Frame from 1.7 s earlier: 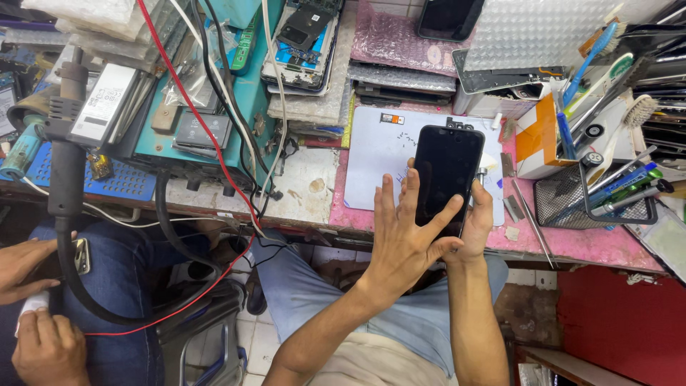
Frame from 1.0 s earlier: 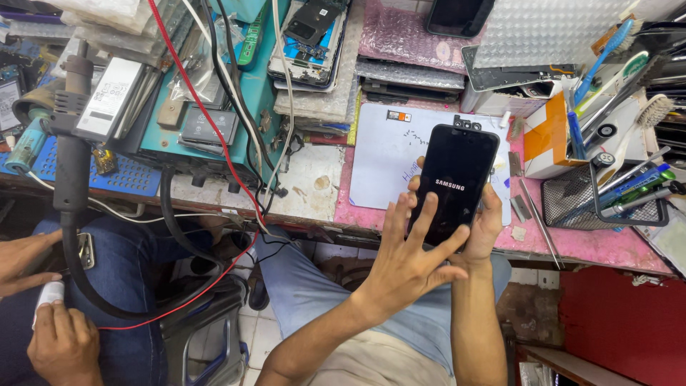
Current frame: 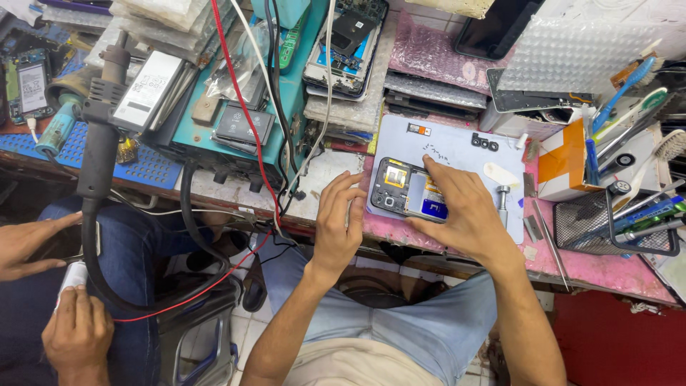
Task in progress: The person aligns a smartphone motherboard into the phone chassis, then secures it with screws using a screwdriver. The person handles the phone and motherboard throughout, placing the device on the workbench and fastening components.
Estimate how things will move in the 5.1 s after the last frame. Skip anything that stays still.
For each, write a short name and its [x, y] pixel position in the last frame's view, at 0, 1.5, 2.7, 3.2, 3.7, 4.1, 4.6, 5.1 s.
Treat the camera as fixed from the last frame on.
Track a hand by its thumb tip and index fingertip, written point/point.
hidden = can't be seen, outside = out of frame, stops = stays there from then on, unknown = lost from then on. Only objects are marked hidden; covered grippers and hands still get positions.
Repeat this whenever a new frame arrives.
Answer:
silver precision screwdriver: [503, 206] [491, 168] [525, 187] [521, 186] [514, 180] [495, 179] stops
left hand: [361, 198]/[362, 194] [392, 178]/[390, 158] [410, 218]/[400, 151] [411, 218]/[394, 142] stops
right hand: [410, 222]/[426, 155] [474, 167]/[498, 159] [510, 179]/[541, 178] [506, 180]/[537, 179] [498, 183]/[527, 167] [500, 176]/[508, 151] [509, 171]/[513, 150] [504, 171]/[509, 159]

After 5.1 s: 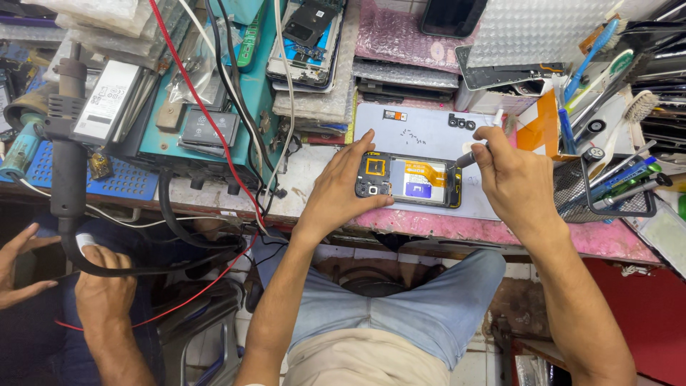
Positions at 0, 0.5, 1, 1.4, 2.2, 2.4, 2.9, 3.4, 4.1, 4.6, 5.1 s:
silver precision screwdriver: [468, 159] [470, 159] [471, 148] [462, 149] [506, 175] [504, 175] [501, 175] [501, 176] [487, 146] [478, 147] [486, 147]
right hand: [476, 150]/[480, 137] [460, 173]/[475, 148] [456, 148]/[484, 140] [451, 151]/[474, 142] [492, 174]/[523, 176] [489, 174]/[520, 175] [488, 175]/[518, 175] [488, 175]/[517, 177] [466, 146]/[493, 131] [480, 131]/[487, 126] [472, 158]/[482, 136]

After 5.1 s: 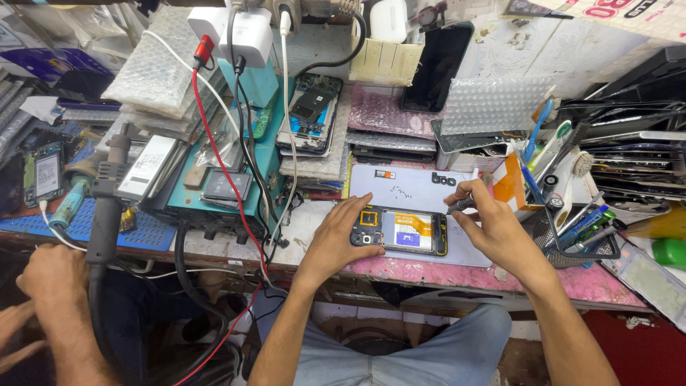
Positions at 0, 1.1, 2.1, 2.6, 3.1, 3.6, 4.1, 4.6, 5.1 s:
silver precision screwdriver: [461, 205] [440, 199] [490, 243] [492, 244] [491, 244] [461, 230] [462, 230] [465, 231] [467, 225]
right hand: [451, 214]/[456, 196] [433, 199]/[449, 194] [482, 241]/[508, 238] [482, 240]/[509, 238] [482, 240]/[507, 238] [454, 232]/[460, 213] [467, 215]/[470, 205] [450, 230]/[467, 213] [452, 227]/[477, 212]

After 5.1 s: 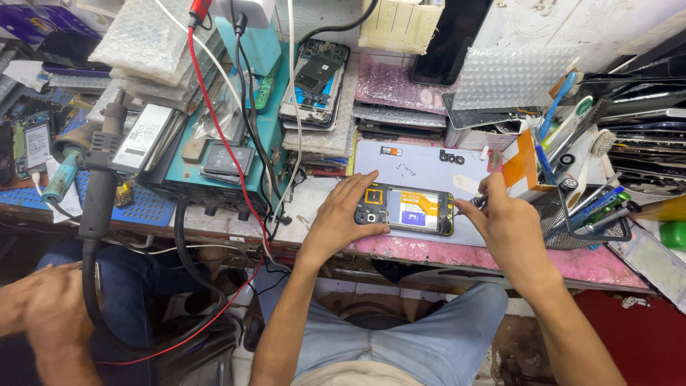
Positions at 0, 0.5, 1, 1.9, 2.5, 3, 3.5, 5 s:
silver precision screwdriver: [476, 203] [474, 204] [481, 207] [475, 206] [466, 202] [429, 175] [430, 176] [417, 190]
left hand: [388, 234]/[374, 173] [387, 233]/[372, 174] [385, 234]/[374, 174] [387, 234]/[374, 173] [376, 230]/[381, 179] [388, 233]/[387, 172] [387, 232]/[384, 171] [372, 202]/[372, 196]
right hand: [460, 204]/[488, 189] [456, 203]/[480, 195] [463, 216]/[479, 196] [463, 207]/[491, 188] [449, 204]/[475, 189] [420, 177]/[438, 167] [420, 177]/[441, 169] [403, 191]/[426, 185]

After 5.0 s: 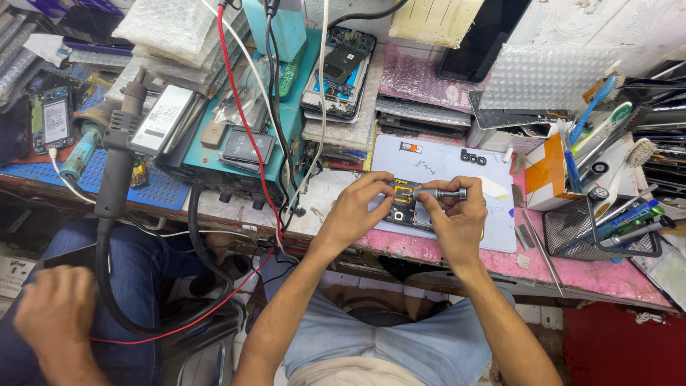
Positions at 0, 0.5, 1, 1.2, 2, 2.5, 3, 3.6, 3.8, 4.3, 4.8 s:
silver precision screwdriver: [439, 193] [439, 193] [439, 193] [438, 194] [451, 214] [441, 211] [423, 211] [424, 210] [424, 212] [423, 207] [429, 211]
left hand: [391, 202]/[391, 195] [391, 203]/[392, 195] [391, 202]/[392, 194] [391, 202]/[393, 193] [403, 235]/[405, 173] [404, 232]/[400, 167] stops
right hand: [425, 193]/[449, 189] [423, 193]/[447, 189] [424, 193]/[446, 186] [423, 196]/[446, 186] [432, 217]/[474, 209] [431, 215]/[461, 200] [427, 219]/[434, 199] [428, 223]/[437, 199] [426, 219]/[435, 193] [426, 220]/[431, 196] [410, 214]/[438, 193]

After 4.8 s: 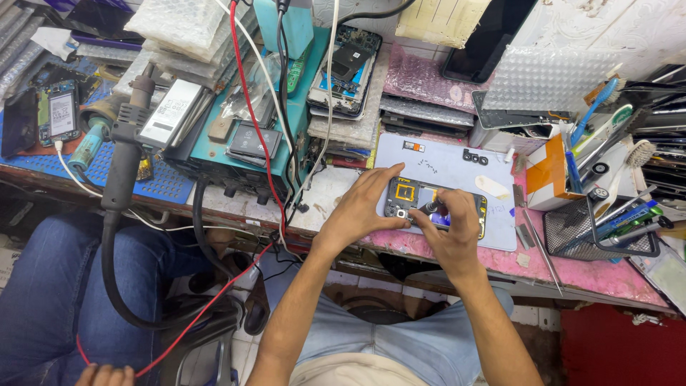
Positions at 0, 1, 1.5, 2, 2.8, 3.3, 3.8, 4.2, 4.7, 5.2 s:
silver precision screwdriver: [431, 207] [465, 180] [468, 181] [456, 188] [455, 188] [440, 178] [425, 178] [429, 175] [431, 177] [439, 169]
right hand: [412, 210]/[440, 188] [461, 181]/[485, 177] [464, 181]/[489, 179] [454, 187]/[480, 181] [452, 187]/[477, 180] [427, 179]/[440, 161] [424, 170]/[425, 152] [431, 164]/[433, 152] [433, 168]/[433, 154] [424, 175]/[441, 156]

